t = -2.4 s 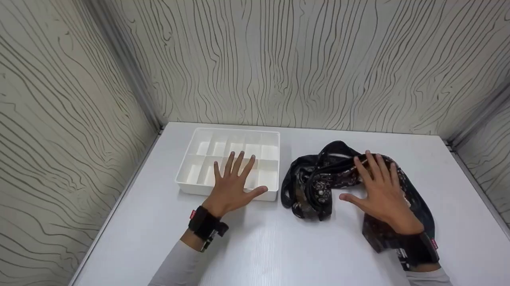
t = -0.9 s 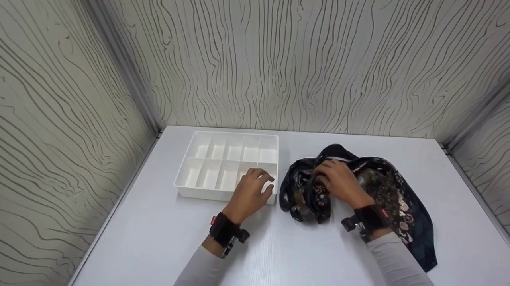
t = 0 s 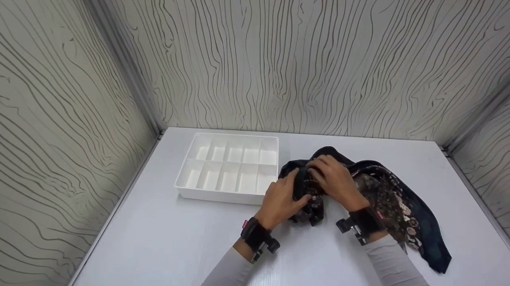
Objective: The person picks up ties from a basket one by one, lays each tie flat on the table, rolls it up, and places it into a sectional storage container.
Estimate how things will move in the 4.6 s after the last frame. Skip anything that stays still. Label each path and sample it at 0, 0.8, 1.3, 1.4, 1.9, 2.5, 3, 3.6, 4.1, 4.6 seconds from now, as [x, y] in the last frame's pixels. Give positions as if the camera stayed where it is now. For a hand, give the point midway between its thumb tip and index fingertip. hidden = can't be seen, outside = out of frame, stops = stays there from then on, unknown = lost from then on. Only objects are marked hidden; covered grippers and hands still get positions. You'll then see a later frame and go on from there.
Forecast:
dark green striped tie: [375, 166] [339, 170] [350, 170] [349, 174] [341, 176] [352, 170] [347, 190] [342, 207] [329, 215] [311, 240]
left hand: [309, 188] [302, 187] [293, 184] [293, 183] [297, 180] [289, 182] [273, 189] [251, 196] [224, 198] [201, 209]
right hand: [315, 175] [348, 174] [375, 169] [370, 173] [353, 179] [382, 169] [404, 191] [422, 214] [409, 231] [398, 258]

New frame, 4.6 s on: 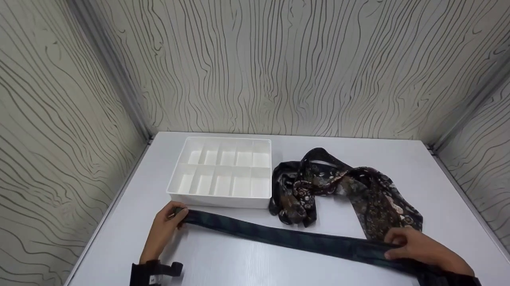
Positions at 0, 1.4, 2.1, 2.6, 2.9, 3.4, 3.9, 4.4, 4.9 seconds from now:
dark green striped tie: [307, 241] [302, 239] [303, 240] [302, 240] [301, 240] [301, 240] [302, 239] [287, 238] [276, 238]
left hand: [194, 214] [172, 225] [178, 226] [187, 224] [189, 225] [203, 226] [205, 227] [217, 230] [222, 240]
right hand: [391, 255] [394, 247] [339, 244] [323, 255] [324, 255] [323, 255] [321, 253] [300, 254] [290, 253]

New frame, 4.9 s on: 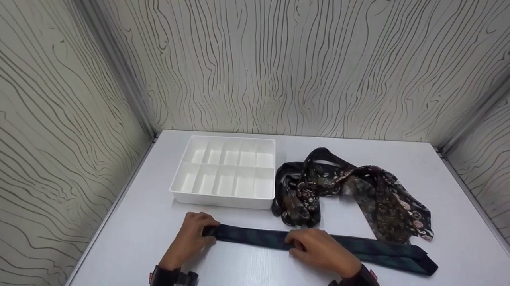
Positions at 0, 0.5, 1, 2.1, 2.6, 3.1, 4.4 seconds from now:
dark green striped tie: [279, 239] [325, 244] [324, 245] [330, 245] [332, 246] [334, 246] [338, 247]
left hand: [225, 240] [225, 242] [224, 240] [241, 240] [241, 242] [246, 245] [265, 250]
right hand: [292, 255] [251, 250] [236, 251] [242, 238] [245, 241] [250, 244] [267, 249]

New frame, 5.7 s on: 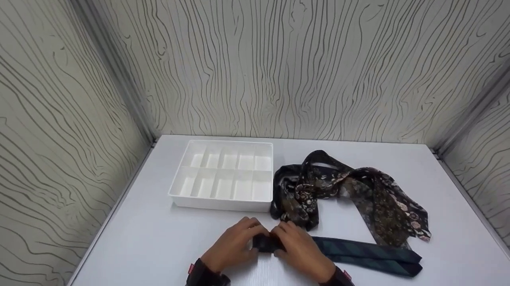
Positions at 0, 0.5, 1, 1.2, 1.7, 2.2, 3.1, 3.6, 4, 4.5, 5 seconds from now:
dark green striped tie: [339, 250] [339, 250] [337, 251] [337, 252] [335, 253] [333, 252] [328, 250] [327, 249] [327, 250] [271, 248] [274, 249]
left hand: [269, 248] [274, 250] [278, 255] [279, 256] [277, 254] [276, 254] [278, 254] [275, 254] [277, 254] [279, 255] [281, 255]

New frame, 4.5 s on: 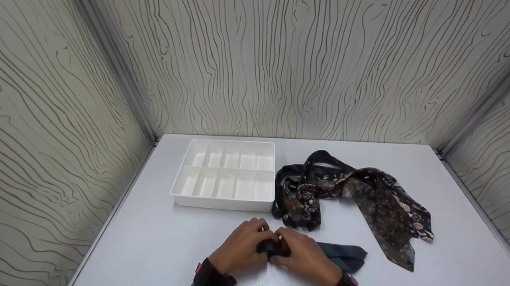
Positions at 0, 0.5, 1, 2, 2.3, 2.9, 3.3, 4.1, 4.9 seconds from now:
dark green striped tie: [273, 248] [276, 249] [277, 251] [282, 251] [285, 251] [282, 252] [284, 251] stops
left hand: [281, 254] [283, 255] [286, 257] [287, 258] [290, 257] [291, 259] [293, 257] [292, 258] [294, 261]
right hand: [279, 256] [281, 257] [283, 257] [290, 258] [289, 258] [288, 259] [288, 258] [290, 259] [291, 261]

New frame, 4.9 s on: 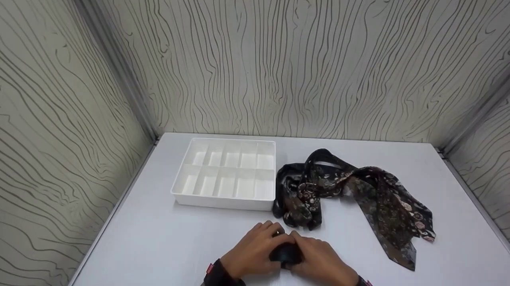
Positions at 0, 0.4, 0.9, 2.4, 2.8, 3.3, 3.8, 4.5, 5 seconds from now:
dark green striped tie: [287, 253] [286, 253] [287, 250] [273, 228] [246, 192] [227, 170] [228, 170] [227, 175] [228, 177]
left hand: [294, 261] [295, 260] [296, 247] [285, 233] [256, 198] [234, 175] [236, 177] [235, 183] [233, 186]
right hand: [292, 260] [294, 260] [294, 258] [286, 232] [283, 197] [280, 193] [279, 193] [280, 192] [304, 197]

